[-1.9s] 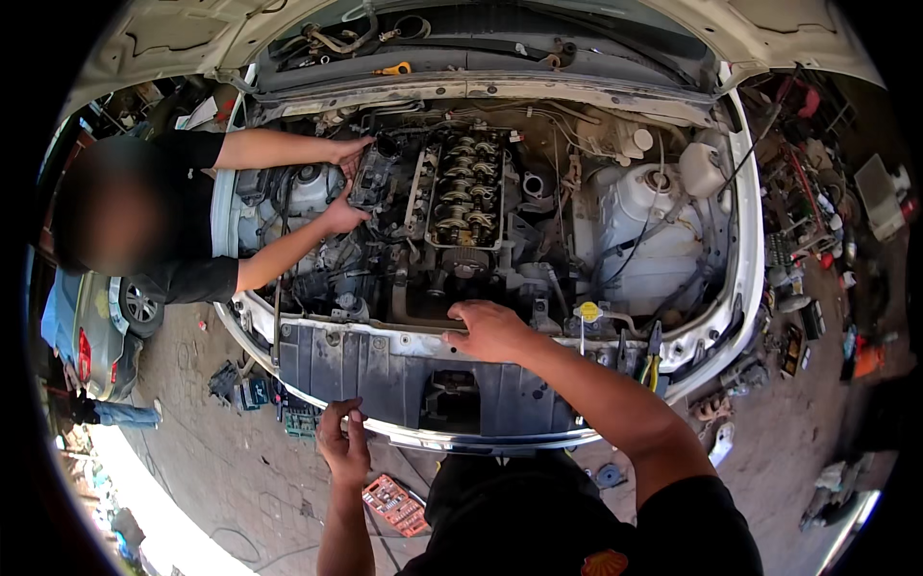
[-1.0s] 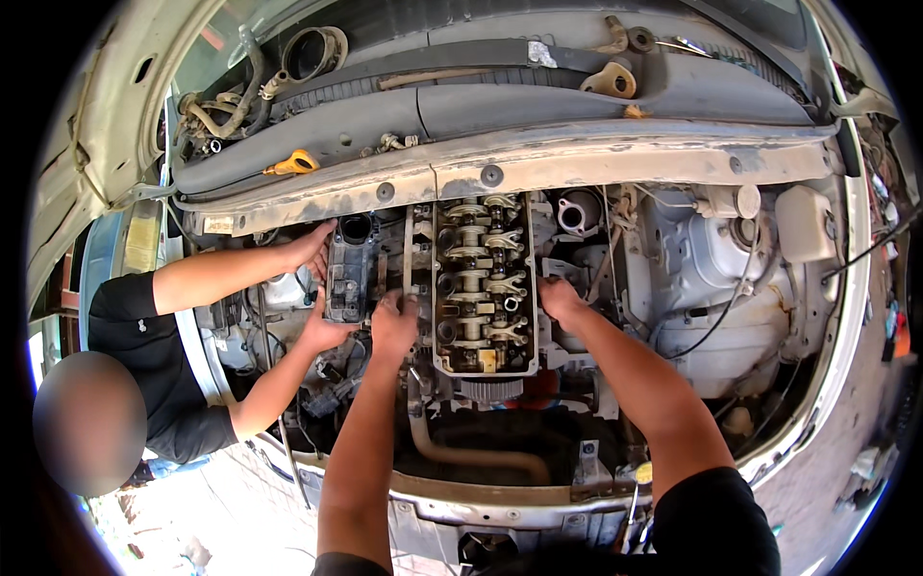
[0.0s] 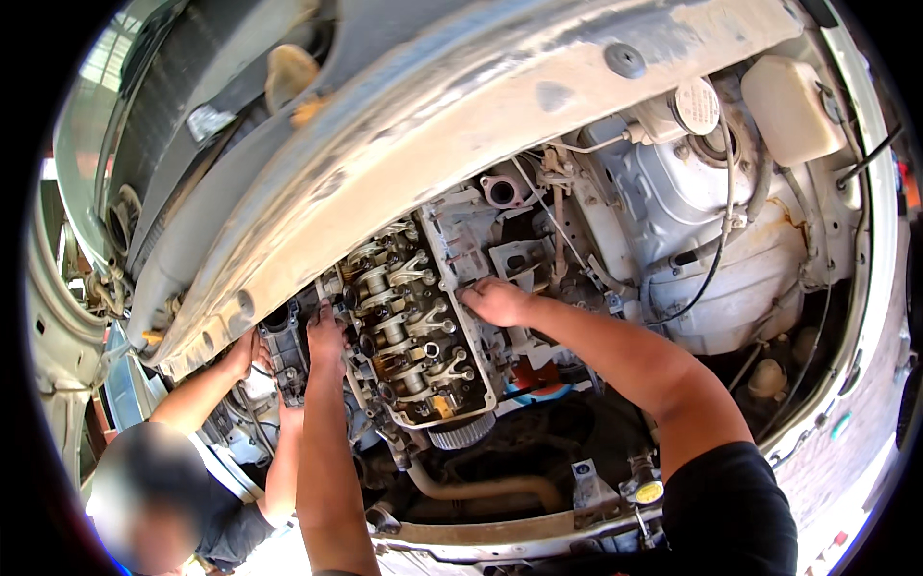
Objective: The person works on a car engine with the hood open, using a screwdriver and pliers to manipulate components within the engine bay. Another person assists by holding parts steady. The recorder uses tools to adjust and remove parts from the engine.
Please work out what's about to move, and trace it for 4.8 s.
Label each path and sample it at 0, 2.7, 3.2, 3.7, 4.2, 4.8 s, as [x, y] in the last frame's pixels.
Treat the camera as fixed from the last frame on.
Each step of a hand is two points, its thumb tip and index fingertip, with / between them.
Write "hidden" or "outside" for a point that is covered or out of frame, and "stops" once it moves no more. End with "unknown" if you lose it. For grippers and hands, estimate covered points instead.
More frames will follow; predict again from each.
left hand: [322, 297]/[338, 306] [424, 515]/[414, 497] [481, 521]/[473, 506] [487, 512]/[481, 501] [489, 522]/[483, 511] [510, 544]/[504, 530]
right hand: [456, 297]/[470, 303] [564, 328]/[583, 309] [676, 518]/[695, 492] [681, 534]/[691, 522] [591, 547]/[590, 540] [553, 525]/[545, 515]

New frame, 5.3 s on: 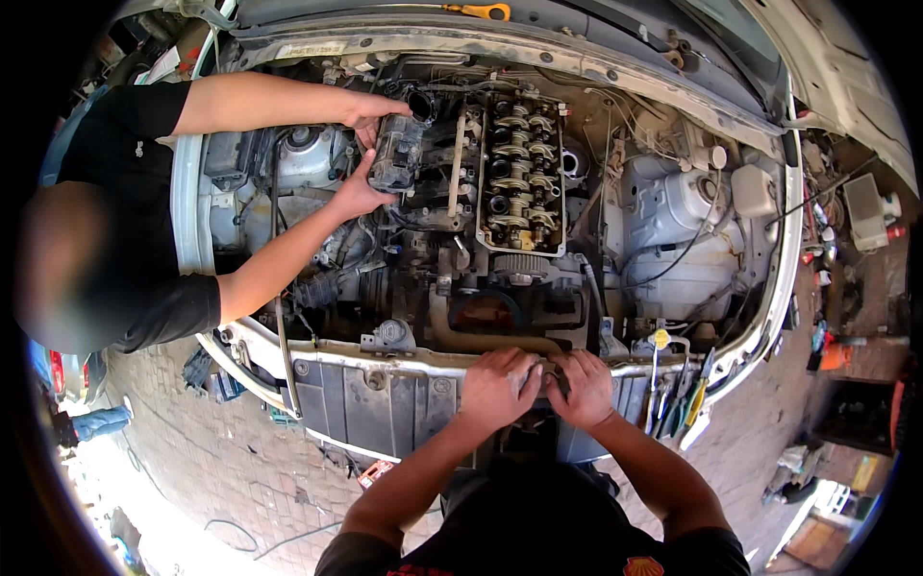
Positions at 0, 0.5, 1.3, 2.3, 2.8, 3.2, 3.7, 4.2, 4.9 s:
teal-handled long-nose pliers: [676, 402] [676, 402] [665, 397] [709, 300] [681, 271] [629, 285] [594, 256] [571, 225] [571, 224]
left hand: [536, 369]/[532, 362] [517, 351]/[509, 348] [502, 346]/[495, 341] [523, 355]/[513, 355] [518, 355]/[509, 356] stops
right hand: [549, 379]/[554, 358] [555, 383]/[559, 366] [660, 422]/[674, 404] [696, 317]/[701, 330] [665, 305]/[674, 299] [633, 273]/[629, 284] [597, 279]/[596, 270] [586, 251]/[582, 239] [586, 246]/[584, 241]

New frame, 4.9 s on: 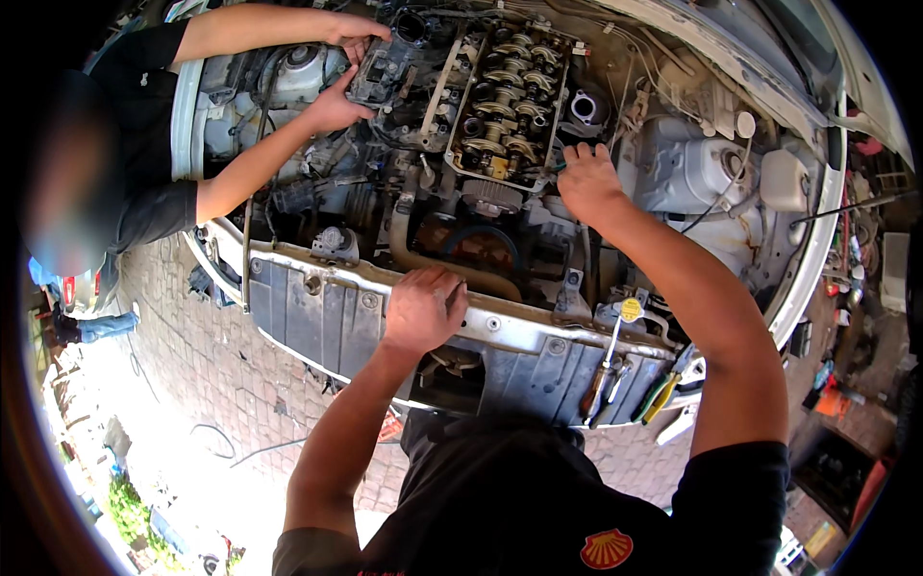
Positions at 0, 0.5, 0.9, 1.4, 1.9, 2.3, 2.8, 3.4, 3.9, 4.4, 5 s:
teal-handled long-nose pliers: [564, 164] [566, 166] [565, 167] [573, 165] [588, 152] [611, 148] [605, 134] [581, 128] [539, 152] hidden hidden
left hand: [460, 288]/[455, 283] [458, 288]/[453, 286] [458, 290]/[452, 287] [458, 289]/[454, 284] [459, 289]/[453, 285] [463, 288]/[454, 287] [468, 288]/[458, 286] [470, 289]/[461, 285] [474, 289]/[464, 284] [486, 288]/[477, 289] [487, 291]/[478, 290]
right hand: [575, 190]/[576, 184] [576, 187]/[578, 181] [576, 186]/[577, 181] [587, 183]/[589, 180] [608, 174]/[607, 172] [633, 185]/[630, 166] [618, 167]/[622, 152] [591, 150]/[596, 140] [556, 185]/[559, 169] [525, 165]/[516, 135] [528, 164]/[523, 142]

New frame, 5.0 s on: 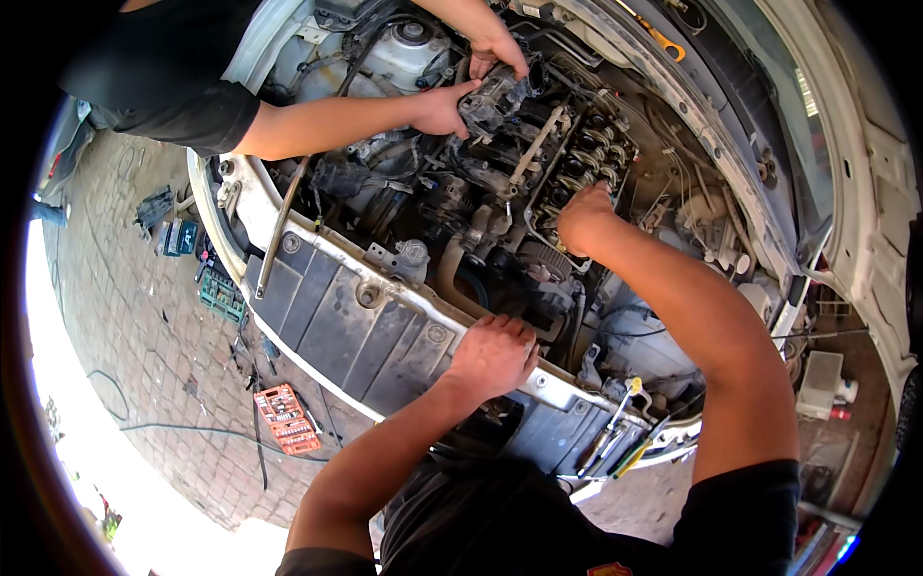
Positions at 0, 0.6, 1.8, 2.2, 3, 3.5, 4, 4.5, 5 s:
teal-handled long-nose pliers: hidden hidden hidden hidden [640, 232] [634, 238] [609, 198] [638, 244] [686, 449]
left hand: [532, 348]/[522, 345] [533, 349]/[522, 344] [522, 346]/[511, 339] [521, 346]/[511, 339] [506, 348]/[505, 340] [505, 353]/[506, 344] [507, 353]/[507, 343] [501, 346]/[500, 340] [492, 326]/[486, 318]
right hand: [588, 246]/[584, 224] [588, 236]/[585, 221] [665, 239]/[667, 229] [619, 261]/[624, 252] [634, 262]/[633, 255] [629, 250]/[633, 249] [599, 215]/[610, 212] [627, 266]/[638, 262] [686, 445]/[678, 446]

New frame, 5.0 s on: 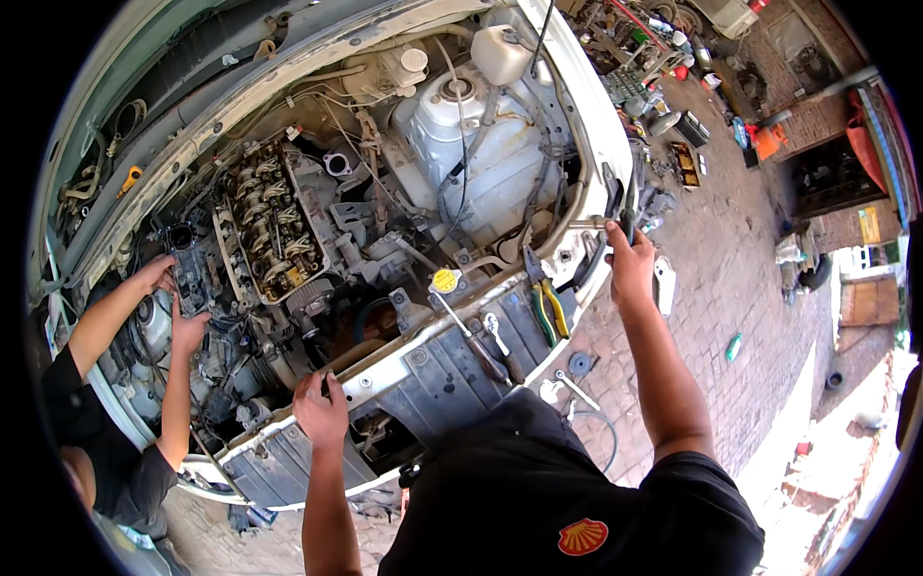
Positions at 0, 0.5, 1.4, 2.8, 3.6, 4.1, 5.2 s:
teal-handled long-nose pliers: [611, 226] [573, 292] [547, 314] [334, 209] stops
right hand: [603, 225]/[602, 231] [566, 295]/[570, 290] [542, 336]/[540, 328] [347, 216]/[349, 208] [352, 211]/[353, 208] [351, 212]/[351, 208] [341, 208]/[342, 203]

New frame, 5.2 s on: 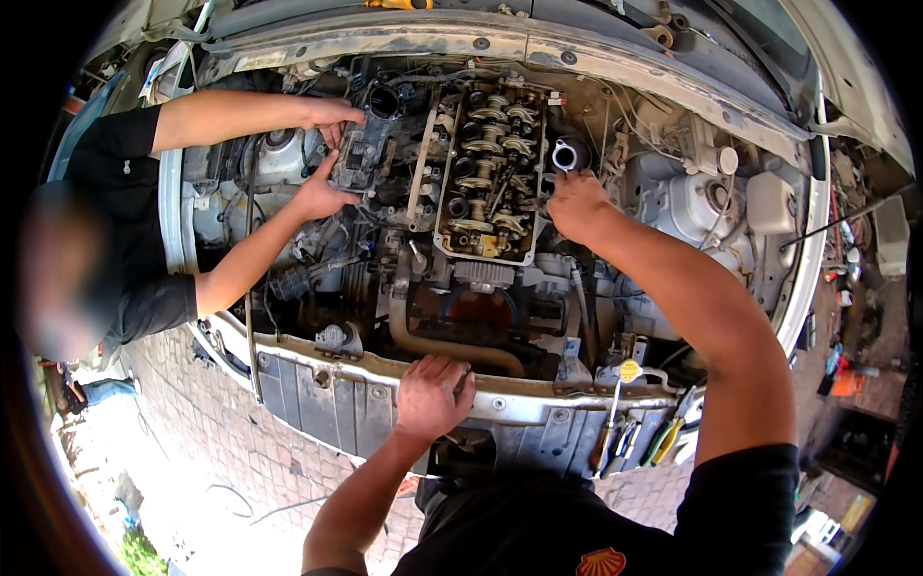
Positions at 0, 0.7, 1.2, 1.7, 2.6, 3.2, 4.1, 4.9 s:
teal-handled long-nose pliers: [549, 206] [560, 195] [557, 211] [556, 206] [542, 172] [635, 324] [558, 443] [558, 443]
slim metal screwdriver with dark handle: [632, 442] [632, 442] [632, 442] [632, 442] [632, 442] [632, 442] [630, 424] [567, 209]
left hand: [468, 377]/[464, 369] [469, 379]/[464, 372] [468, 378]/[463, 371] [468, 378]/[463, 371] [470, 379]/[465, 372] [470, 371]/[462, 369] [307, 325]/[307, 312] [315, 309]/[312, 307]
right hand: [566, 215]/[567, 209] [581, 204]/[581, 200] [574, 228]/[574, 218] [571, 224]/[570, 216] [569, 179]/[568, 177] [629, 350]/[641, 341] [621, 435]/[634, 430] [563, 214]/[572, 201]

